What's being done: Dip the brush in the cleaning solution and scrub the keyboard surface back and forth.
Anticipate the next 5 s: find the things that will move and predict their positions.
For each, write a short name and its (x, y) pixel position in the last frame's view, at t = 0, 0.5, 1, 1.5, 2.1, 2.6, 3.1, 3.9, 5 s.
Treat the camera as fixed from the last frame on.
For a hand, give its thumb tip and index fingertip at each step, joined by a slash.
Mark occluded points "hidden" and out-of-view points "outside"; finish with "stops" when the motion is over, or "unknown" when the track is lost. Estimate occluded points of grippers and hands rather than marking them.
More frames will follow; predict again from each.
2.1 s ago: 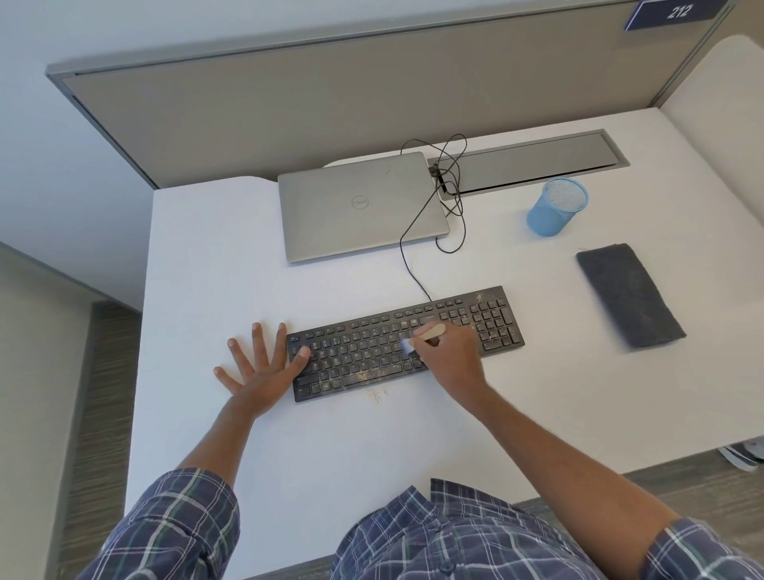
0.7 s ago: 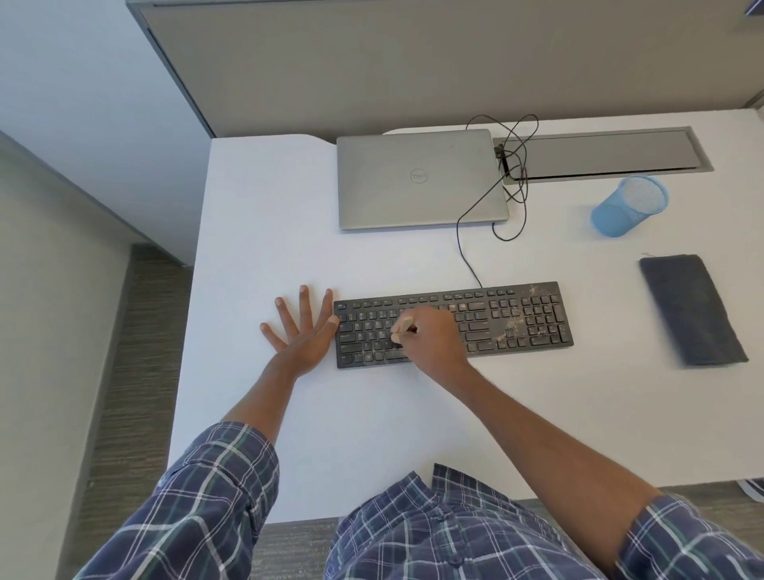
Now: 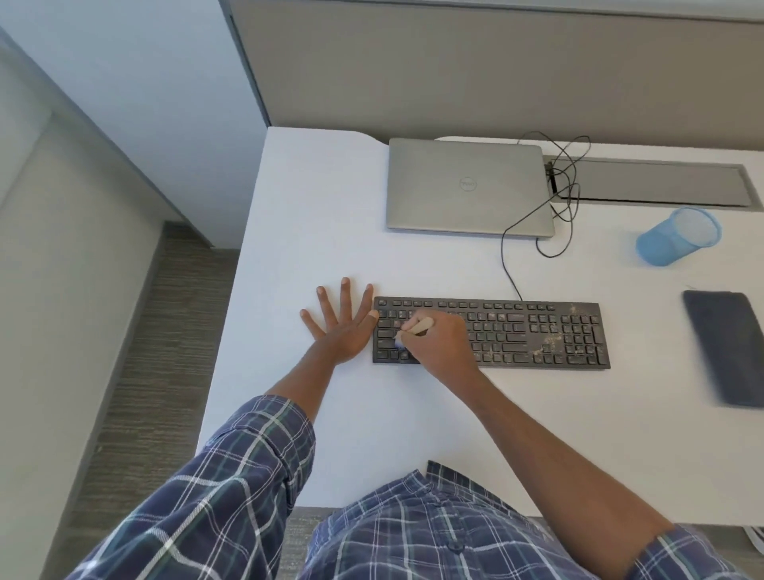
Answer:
small wooden-handled brush with blue bristles: (413, 331) (421, 335) (422, 336) (420, 352) (420, 357) (412, 345) (398, 348) (407, 362) (412, 347)
right hand: (405, 341)/(406, 339) (415, 339)/(416, 341) (412, 340)/(414, 341) (414, 358)/(413, 359) (410, 361)/(410, 364) (411, 352)/(411, 354) (389, 349)/(397, 355) (395, 359)/(400, 369) (405, 347)/(408, 358)

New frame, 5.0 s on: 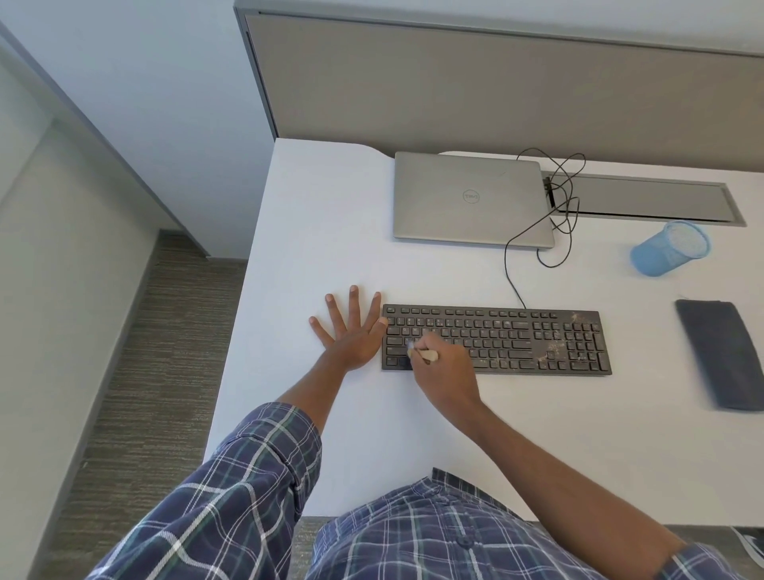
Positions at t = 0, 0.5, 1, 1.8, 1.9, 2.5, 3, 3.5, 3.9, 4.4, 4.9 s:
small wooden-handled brush with blue bristles: (423, 353) (424, 344) (414, 354) (434, 341) (436, 346) (431, 345) (436, 341) (439, 357) (439, 367) (445, 346) (445, 341)
right hand: (415, 353)/(419, 364) (414, 342)/(418, 352) (401, 355)/(404, 362) (423, 346)/(427, 350) (427, 349)/(430, 355) (422, 343)/(425, 351) (425, 340)/(429, 348) (428, 359)/(429, 368) (429, 363)/(435, 378) (433, 347)/(439, 359) (434, 343)/(437, 350)

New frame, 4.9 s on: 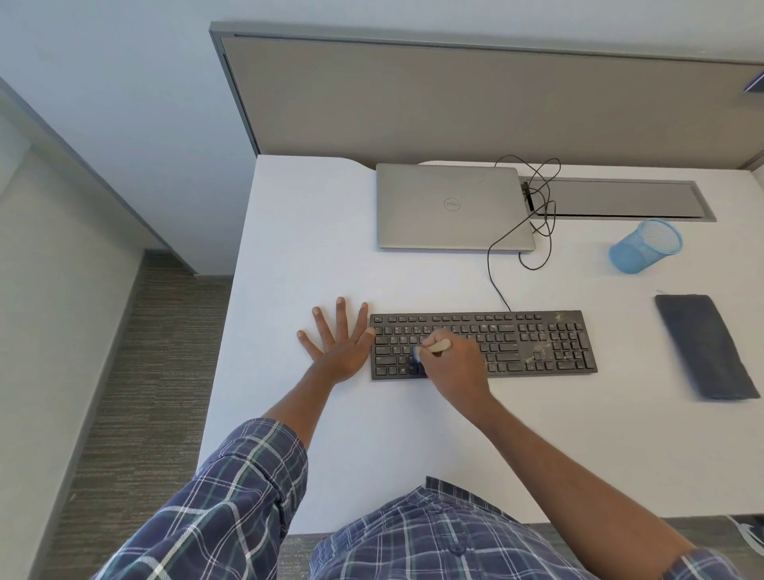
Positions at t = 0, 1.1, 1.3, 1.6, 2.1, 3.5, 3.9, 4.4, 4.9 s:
small wooden-handled brush with blue bristles: (432, 348) (457, 340) (440, 342) (447, 356) (446, 358) (473, 344) (454, 351) (450, 339) (448, 341)
left hand: (370, 331)/(366, 306) (395, 353)/(366, 309) stops
right hand: (421, 350)/(425, 357) (439, 345)/(445, 348) (426, 346)/(430, 352) (438, 363)/(437, 366) (442, 373)/(440, 375) (462, 352)/(461, 349) (444, 356)/(448, 354) (442, 343)/(442, 346) (441, 346)/(439, 351)

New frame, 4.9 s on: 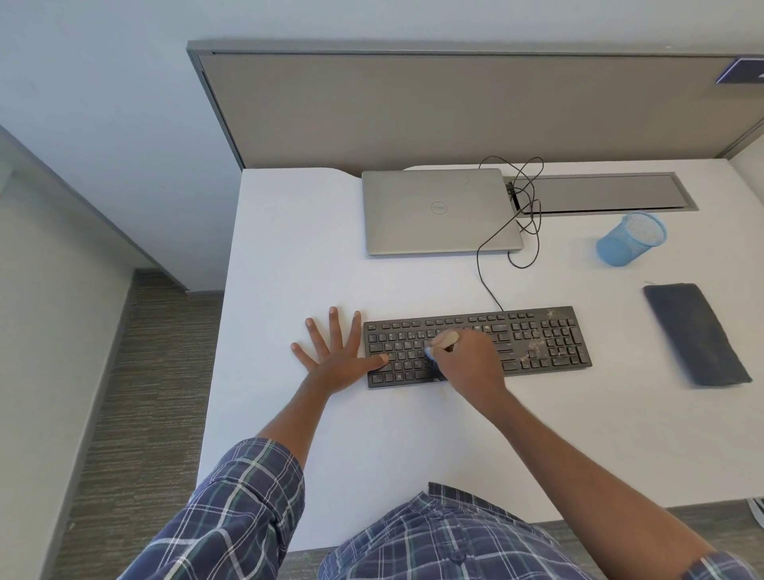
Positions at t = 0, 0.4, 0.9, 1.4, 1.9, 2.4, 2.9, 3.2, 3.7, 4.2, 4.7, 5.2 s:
small wooden-handled brush with blue bristles: (442, 344) (428, 341) (447, 339) (447, 348) (443, 345) (432, 341) (438, 339) (471, 341) (473, 335) (449, 339) (512, 328) (508, 336)
right hand: (435, 350)/(434, 356) (414, 354)/(418, 353) (454, 336)/(457, 347) (444, 349)/(453, 351) (431, 357)/(438, 357) (427, 358)/(437, 360) (434, 348)/(435, 358) (466, 347)/(473, 356) (467, 339)/(473, 354) (440, 347)/(446, 351) (502, 334)/(506, 345) (500, 339)/(505, 348)

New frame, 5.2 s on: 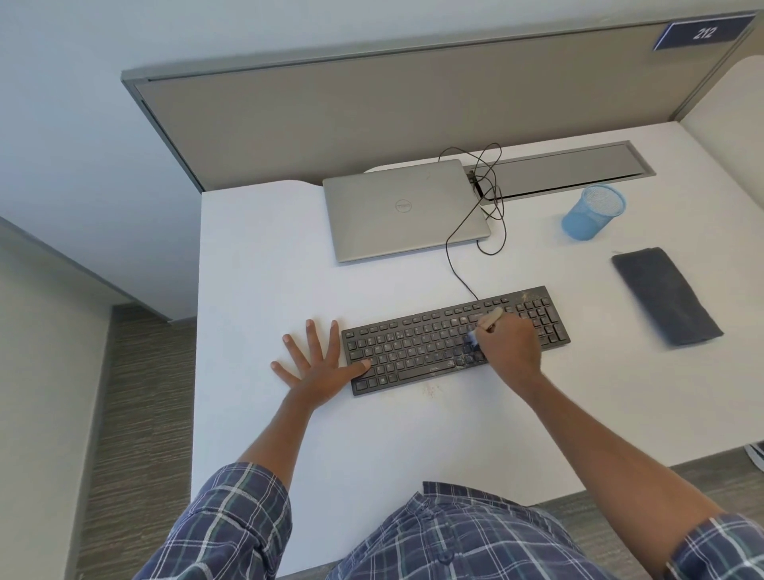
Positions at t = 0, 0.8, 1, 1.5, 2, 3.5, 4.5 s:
small wooden-handled brush with blue bristles: (483, 325) (440, 330) (438, 346) (434, 351) (433, 352) (449, 355) (465, 334)
right hand: (476, 328)/(483, 337) (429, 334)/(434, 341) (427, 348)/(431, 359) (429, 351)/(436, 370) (431, 353)/(439, 372) (433, 361)/(442, 364) (446, 342)/(450, 340)

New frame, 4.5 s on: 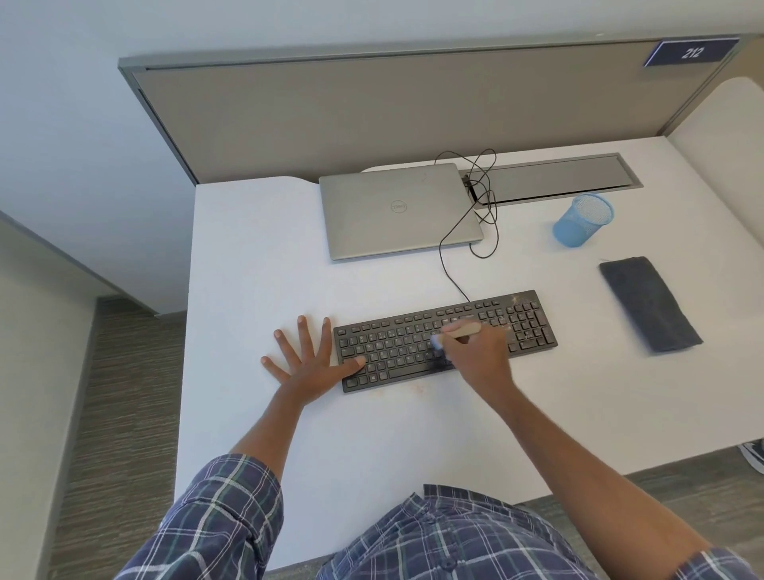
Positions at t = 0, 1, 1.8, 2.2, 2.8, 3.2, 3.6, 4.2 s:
small wooden-handled brush with blue bristles: (456, 334) (470, 345) (472, 319) (479, 319) (479, 329) (468, 325) (503, 328) (500, 326)
right hand: (437, 342)/(440, 340) (463, 348)/(459, 350) (458, 328)/(463, 333) (478, 331)/(472, 337) (475, 339)/(478, 351) (463, 339)/(463, 345) (498, 339)/(506, 344) (497, 332)/(502, 339)

